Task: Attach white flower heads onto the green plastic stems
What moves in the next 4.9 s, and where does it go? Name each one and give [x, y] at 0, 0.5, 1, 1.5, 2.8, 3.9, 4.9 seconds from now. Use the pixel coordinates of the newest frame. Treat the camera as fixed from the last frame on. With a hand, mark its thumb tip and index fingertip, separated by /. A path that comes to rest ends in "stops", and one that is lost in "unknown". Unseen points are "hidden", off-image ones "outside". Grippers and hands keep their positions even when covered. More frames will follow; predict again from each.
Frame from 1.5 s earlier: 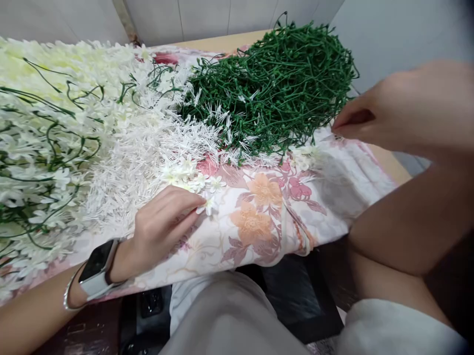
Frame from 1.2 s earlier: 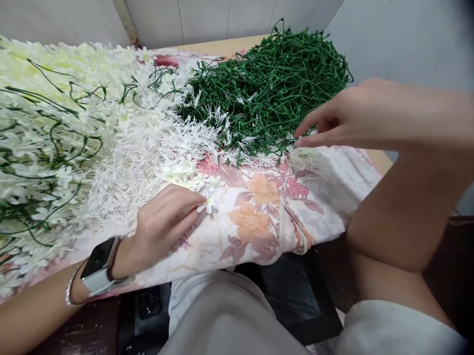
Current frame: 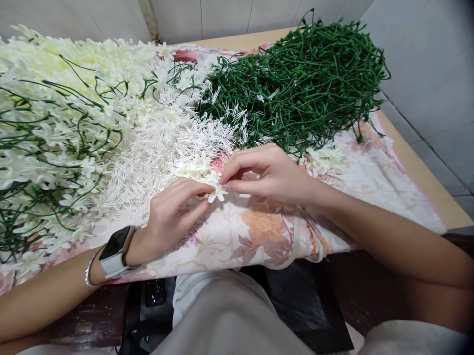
left hand: [208, 200]/[213, 193] [209, 205]/[217, 197] [207, 206]/[215, 197] [206, 203]/[200, 174] [205, 199]/[210, 195] [209, 202]/[214, 200] [211, 201]/[212, 197]
right hand: [229, 185]/[224, 188] [231, 192]/[226, 200] [228, 198]/[223, 203] [221, 195]/[219, 198] [222, 194]/[220, 196] [222, 199]/[221, 203] [223, 195]/[220, 199]

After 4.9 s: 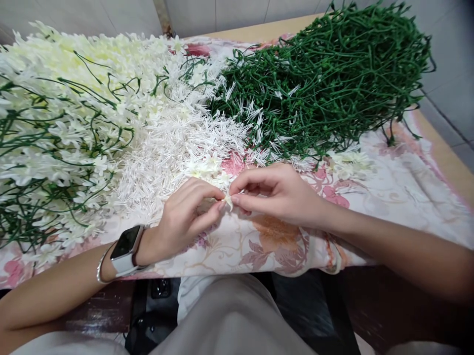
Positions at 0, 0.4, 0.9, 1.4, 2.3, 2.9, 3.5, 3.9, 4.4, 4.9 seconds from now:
small white flower head: [227, 200] [229, 197] [227, 199] [229, 197] [274, 116] [277, 117] [218, 179] [215, 202] [231, 188] [230, 193]
forked green plastic stem: hidden hidden hidden hidden hidden hidden [224, 173] [217, 191] [213, 209] [211, 219]
left hand: [222, 204]/[223, 201] [219, 202]/[222, 197] [220, 206]/[223, 201] [219, 205]/[223, 202] [213, 202]/[218, 196] [214, 202]/[219, 195] [211, 190]/[213, 182] [210, 190]/[205, 173] [214, 195]/[223, 185] [217, 199]/[226, 192]
right hand: [235, 199]/[232, 203] [233, 197]/[233, 199] [231, 201]/[233, 203] [231, 200]/[233, 202] [282, 114]/[274, 118] [282, 121]/[276, 121] [238, 202]/[227, 200] [233, 219]/[222, 218] [247, 190]/[241, 197] [242, 195]/[237, 200]

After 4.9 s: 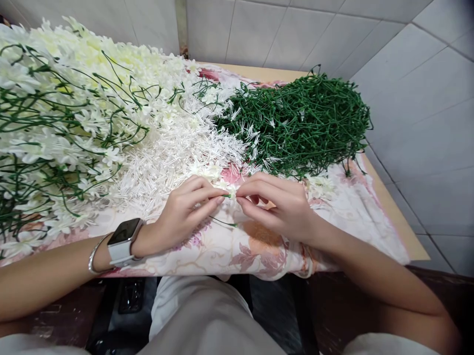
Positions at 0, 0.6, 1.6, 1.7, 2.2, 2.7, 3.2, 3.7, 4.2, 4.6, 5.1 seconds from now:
small white flower head: [233, 195] [230, 199] [228, 205] [228, 205] [226, 207] [236, 219] stops
forked green plastic stem: [212, 217] [209, 226] [210, 231] [210, 231] [209, 233] [209, 242] [209, 239] [209, 241] [209, 242] [208, 240] [207, 235]
thin white plastic stamen: hidden hidden hidden hidden hidden hidden hidden hidden [247, 163] [245, 161] [235, 182]
left hand: [220, 200]/[228, 195] [222, 204]/[228, 205] [221, 209]/[216, 219] [221, 208]/[215, 219] [221, 211]/[214, 221] [223, 222]/[226, 220] [228, 224]/[227, 217] [232, 225]/[227, 218] [228, 221]/[226, 217] [227, 219]/[226, 216] [222, 212]/[226, 206]
right hand: [243, 198]/[238, 201] [240, 200]/[235, 204] [231, 203]/[229, 207] [231, 204]/[229, 207] [230, 208]/[229, 211] [238, 187]/[234, 185] [238, 193]/[243, 192] [241, 172]/[236, 160] [254, 159]/[252, 155] [254, 159]/[251, 160] [243, 190]/[245, 196]

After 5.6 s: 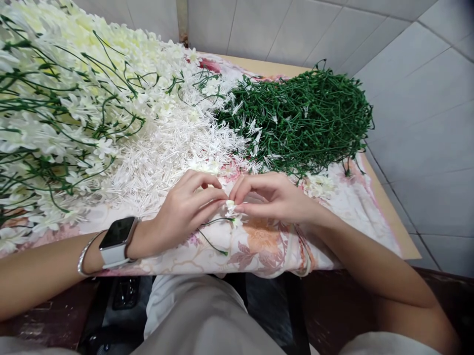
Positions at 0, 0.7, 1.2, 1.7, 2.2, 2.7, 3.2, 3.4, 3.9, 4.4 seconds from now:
small white flower head: [230, 206] [214, 178] [214, 180] [220, 186] [226, 186] [226, 190] [227, 192] [226, 194] [225, 188] [226, 198]
thin white plastic stamen: [233, 203] [235, 182] [244, 158] [225, 187] [228, 187] hidden hidden hidden hidden hidden
left hand: [221, 200]/[226, 199] [208, 182]/[210, 185] [208, 182]/[210, 185] [213, 187]/[214, 192] [216, 193]/[223, 184] [219, 197]/[221, 177] [219, 197]/[218, 176] [218, 197]/[219, 178] [217, 194]/[213, 175] [219, 199]/[218, 184]
right hand: [238, 206]/[240, 208] [242, 187]/[249, 188] [251, 160]/[247, 158] [236, 195]/[229, 196] [236, 193]/[231, 196] [235, 194]/[232, 196] [233, 193]/[233, 194] [232, 195]/[231, 198] [238, 193]/[231, 194] [233, 196]/[230, 202]

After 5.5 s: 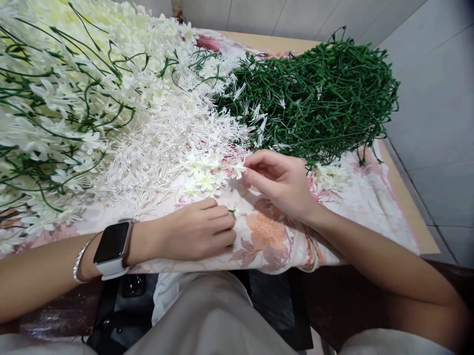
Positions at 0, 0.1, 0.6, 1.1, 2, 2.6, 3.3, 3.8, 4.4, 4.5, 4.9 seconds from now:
forked green plastic stem: [227, 219] [226, 219] [218, 200] [219, 205] [225, 203] [226, 203] [225, 206] [224, 209] [227, 201] [228, 202] [224, 205]
small white flower head: [239, 170] [241, 170] [235, 199] [230, 201] [234, 200] [233, 203] [232, 210] [231, 213] [235, 205] [235, 206] [229, 209]
left hand: [232, 246]/[223, 240] [233, 230]/[224, 230] [232, 202]/[213, 212] [231, 210]/[210, 216] [234, 207]/[211, 221] [232, 204]/[212, 217] [226, 211]/[208, 223] [222, 211]/[214, 223] [226, 206]/[220, 213] [225, 205]/[217, 215] [214, 201]/[210, 219]
right hand: [244, 172]/[245, 173] [246, 172]/[247, 174] [243, 198]/[242, 205] [241, 200]/[235, 207] [246, 204]/[244, 213] [244, 203]/[237, 211] [238, 206]/[231, 213] [233, 209]/[229, 216] [243, 200]/[237, 209] [243, 200]/[237, 209] [236, 204]/[233, 211]

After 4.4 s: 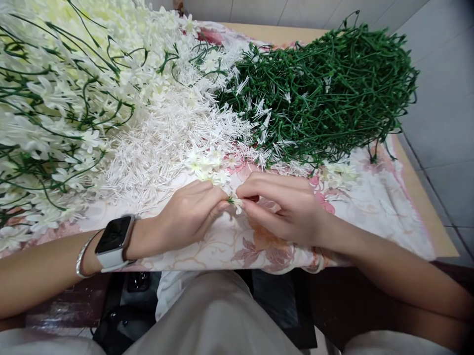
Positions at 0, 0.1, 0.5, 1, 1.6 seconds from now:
left hand: [227, 205]/[221, 212] [226, 205]/[218, 215] [216, 200]/[211, 219] [209, 204]/[211, 220] [219, 191]/[224, 199]
right hand: [245, 199]/[239, 208] [245, 199]/[239, 209] [238, 204]/[234, 211] [233, 207]/[230, 210] [237, 197]/[236, 200]

